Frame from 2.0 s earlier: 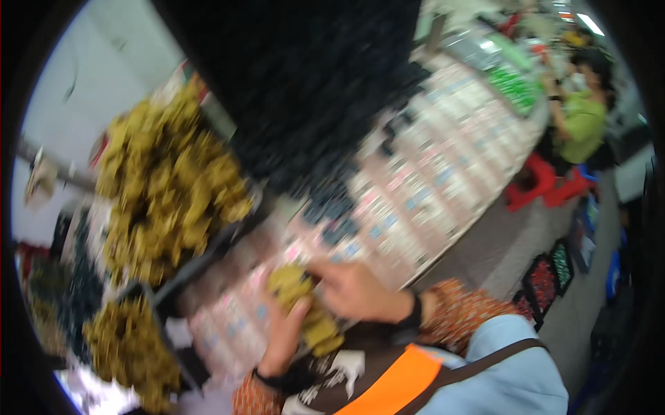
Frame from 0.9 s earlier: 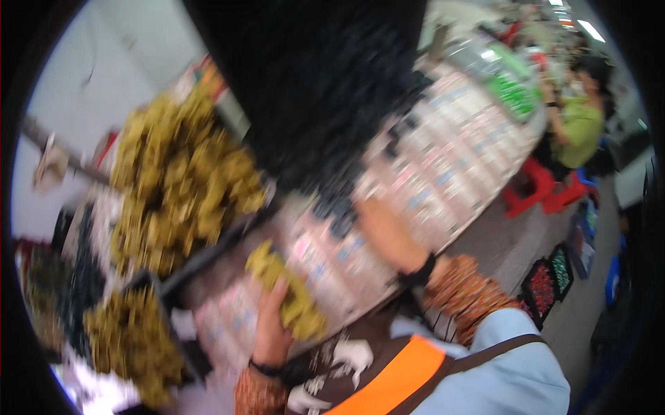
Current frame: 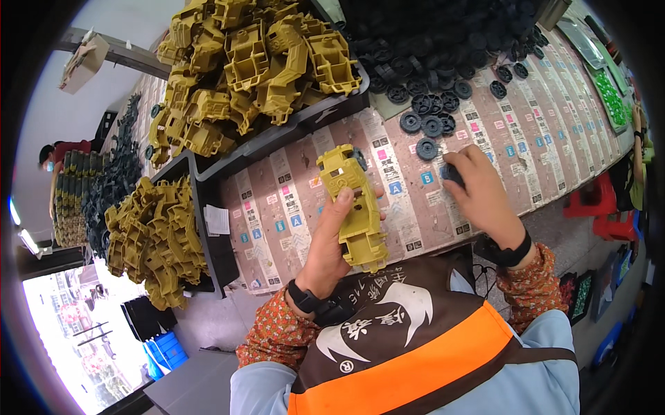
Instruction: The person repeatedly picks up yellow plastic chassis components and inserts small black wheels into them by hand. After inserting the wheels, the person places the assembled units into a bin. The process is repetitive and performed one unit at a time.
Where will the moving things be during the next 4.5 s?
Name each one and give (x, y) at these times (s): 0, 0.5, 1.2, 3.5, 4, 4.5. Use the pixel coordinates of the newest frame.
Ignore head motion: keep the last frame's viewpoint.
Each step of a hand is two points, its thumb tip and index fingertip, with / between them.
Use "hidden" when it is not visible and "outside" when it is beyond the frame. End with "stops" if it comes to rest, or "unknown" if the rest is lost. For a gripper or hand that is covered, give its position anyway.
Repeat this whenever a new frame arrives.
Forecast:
yellow plastic chassis: (353, 207) (344, 204) (324, 203) hidden hidden hidden
small black wheel: (359, 160) (344, 154) (280, 187) hidden hidden hidden
small black wheel: (453, 173) (387, 226) hidden hidden hidden hidden
left hand: (343, 190)/(361, 182) (338, 191)/(345, 177) (324, 206)/(295, 176) unknown
right hand: (447, 185)/(445, 159) (396, 241)/(382, 206) (396, 244)/(361, 212) (616, 148)/(590, 122) unknown

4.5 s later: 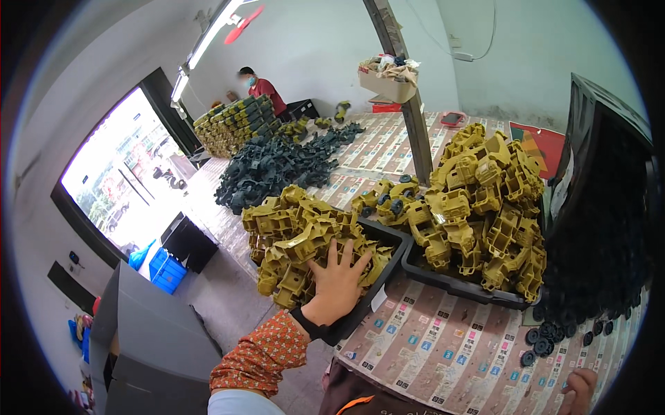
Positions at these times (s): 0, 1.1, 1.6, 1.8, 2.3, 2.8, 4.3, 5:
yellow plastic chassis: hidden (351, 261) (451, 333) (462, 330) (473, 338) (451, 371) (466, 391) (460, 358)
yellow plastic chassis: hidden (355, 244) (445, 318) (446, 319) (457, 315) stops
small black wheel: (543, 347) (543, 347) (543, 347) (543, 347) (538, 346) (535, 361) hidden (480, 326)
small black wheel: (528, 359) (528, 359) (528, 359) (528, 359) (528, 359) (528, 359) (528, 359) (500, 372)
left hand: (358, 288)/(366, 256) (359, 278)/(379, 262) (460, 350)/(489, 345) (460, 346)/(491, 342) (472, 333)/(472, 286) (452, 338)/(469, 342) (477, 384)/(475, 361) (469, 348)/(466, 329)
right hand: (564, 401)/(573, 376) (545, 385)/(545, 377) (543, 383)/(547, 376) (550, 377)/(555, 368) (531, 357)/(539, 343) (528, 374)/(538, 356) (481, 396)/(494, 363) (491, 389)/(497, 364)

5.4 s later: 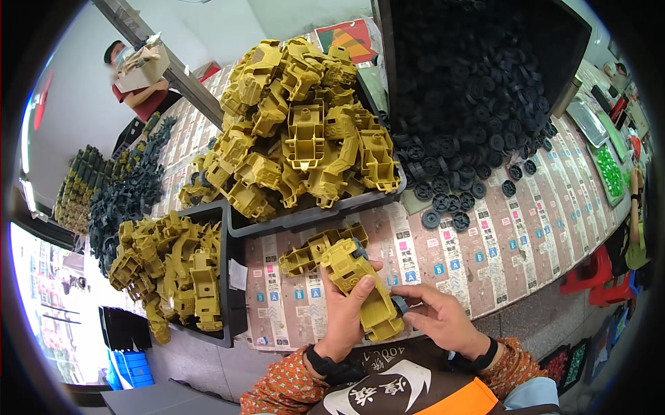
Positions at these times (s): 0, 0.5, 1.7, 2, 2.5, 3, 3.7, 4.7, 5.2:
yellow plastic chassis: (363, 290) (367, 289) (373, 305) (374, 292) (385, 307) (386, 309) (381, 302) (352, 279) (321, 277)
small black wheel: (359, 249) (364, 249) (362, 284) hidden hidden hidden hidden hidden hidden
small black wheel: (431, 219) (431, 219) (409, 291) (398, 288) (397, 268) (399, 272) (394, 271) (350, 244) (235, 173)
small black wheel: (460, 221) (460, 221) (460, 221) (460, 221) (460, 221) (460, 221) (460, 221) (396, 298) hidden
left hand: (370, 278)/(349, 257) (382, 279)/(345, 253) (332, 296)/(358, 253) (385, 304)/(361, 257) (379, 291)/(365, 264) (378, 289)/(369, 269) (389, 286)/(368, 256) (354, 269)/(333, 254) (332, 272)/(281, 248)
right hand: (407, 317)/(397, 286) (412, 331)/(396, 290) (407, 297)/(403, 279) (400, 293)/(393, 282) (407, 268)/(388, 259) (411, 273)/(395, 260) (445, 254)/(447, 242) (402, 310)/(398, 292) (389, 319)/(366, 294)

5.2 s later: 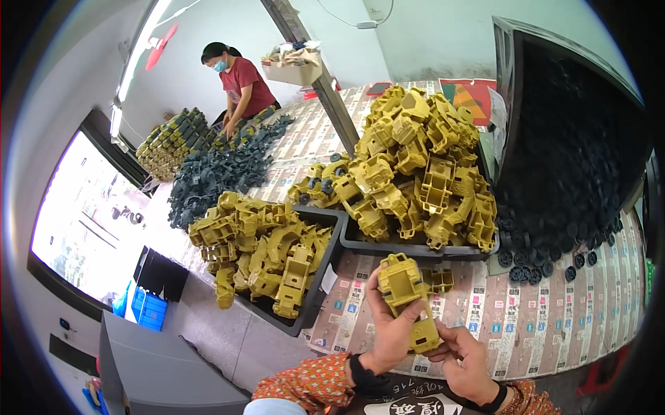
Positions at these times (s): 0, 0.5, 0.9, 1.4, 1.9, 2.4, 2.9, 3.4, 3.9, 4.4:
yellow plastic chassis: (408, 303) (313, 136) hidden hidden hidden hidden hidden hidden hidden hidden
yellow plastic chassis: (428, 281) (428, 281) (428, 281) (418, 284) (427, 309) (442, 337) (448, 340) (442, 326) (432, 306) (437, 311)
small black wheel: (361, 193) (303, 132) hidden hidden hidden hidden hidden hidden hidden hidden
small black wheel: (517, 274) (517, 274) (517, 274) (517, 274) (514, 275) (472, 305) (465, 301) (458, 296) (434, 270) (438, 276)
small black wheel: hidden hidden hidden hidden hidden (538, 275) (538, 275) (539, 273) (502, 294) (463, 331)
left hand: (423, 300)/(387, 269) (316, 148)/(297, 128) (318, 167)/(313, 153) (407, 294)/(431, 270) (424, 322)/(434, 281) (447, 331)/(447, 318) (450, 340)/(448, 317) (448, 319)/(447, 307) (426, 295)/(434, 296) (435, 306)/(430, 294)
right hand: (445, 355)/(436, 329) (503, 327)/(498, 317) (518, 333)/(514, 326) (538, 294)/(536, 286) (519, 281)/(519, 268) (471, 315)/(472, 300) (468, 339)/(472, 308) (536, 274)/(540, 270) (501, 302)/(506, 286) (456, 343)/(456, 329)

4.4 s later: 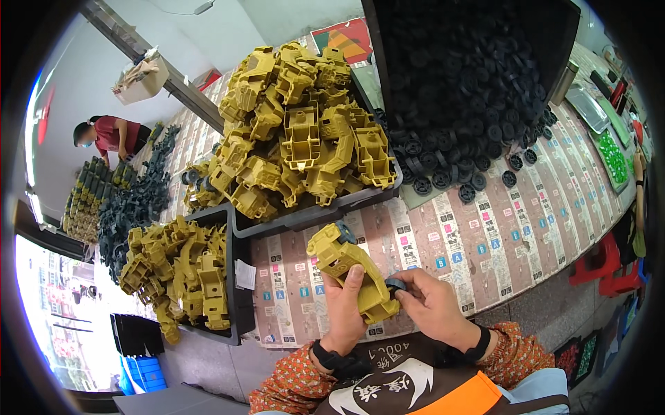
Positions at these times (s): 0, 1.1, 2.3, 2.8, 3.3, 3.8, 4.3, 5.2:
yellow plastic chassis: (353, 273) (360, 276) (371, 272) (379, 285) (389, 291) (385, 297) (354, 274) (351, 273)
small black wheel: (467, 193) (467, 193) (467, 193) (413, 245) (408, 264) (403, 270) (359, 242) (350, 242)
small black wheel: (422, 186) (422, 186) (422, 186) (422, 186) (422, 186) (422, 186) (415, 190) (392, 292)
left hand: (355, 266)/(347, 253) (367, 275)/(348, 257) (350, 250)/(364, 233) (391, 277)/(370, 246) (403, 288)/(373, 250) (397, 288)/(373, 252) (350, 260)/(354, 250) (361, 270)/(317, 241)
right hand: (399, 295)/(394, 280) (406, 313)/(389, 290) (471, 194)/(475, 183) (415, 256)/(417, 240) (413, 279)/(409, 264) (418, 268)/(407, 260) (420, 195)/(424, 182) (404, 303)/(398, 285)

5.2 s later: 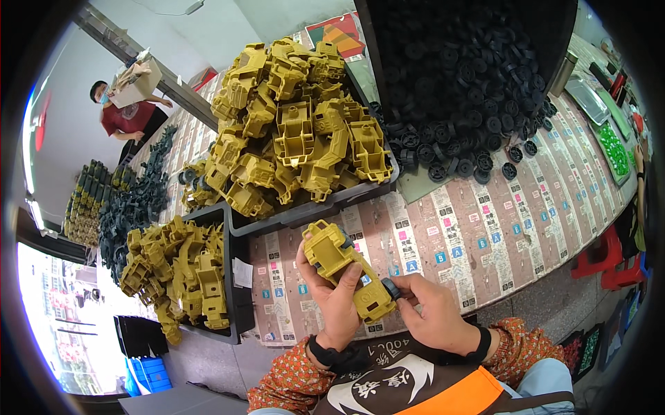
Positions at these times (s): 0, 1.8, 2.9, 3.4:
yellow plastic chassis: (348, 270) (197, 162) hidden hidden
yellow plastic chassis: hidden (215, 266) (348, 293) (373, 280)
bunch of small black wheels: hidden hidden (452, 168) (432, 206)
left hand: (358, 266)/(313, 238) (215, 256)/(206, 234) (342, 282)/(352, 248) (366, 262)/(377, 247)
right hand: (403, 299)/(396, 281) (456, 253)/(447, 250) (472, 176)/(457, 140) (475, 209)/(464, 196)

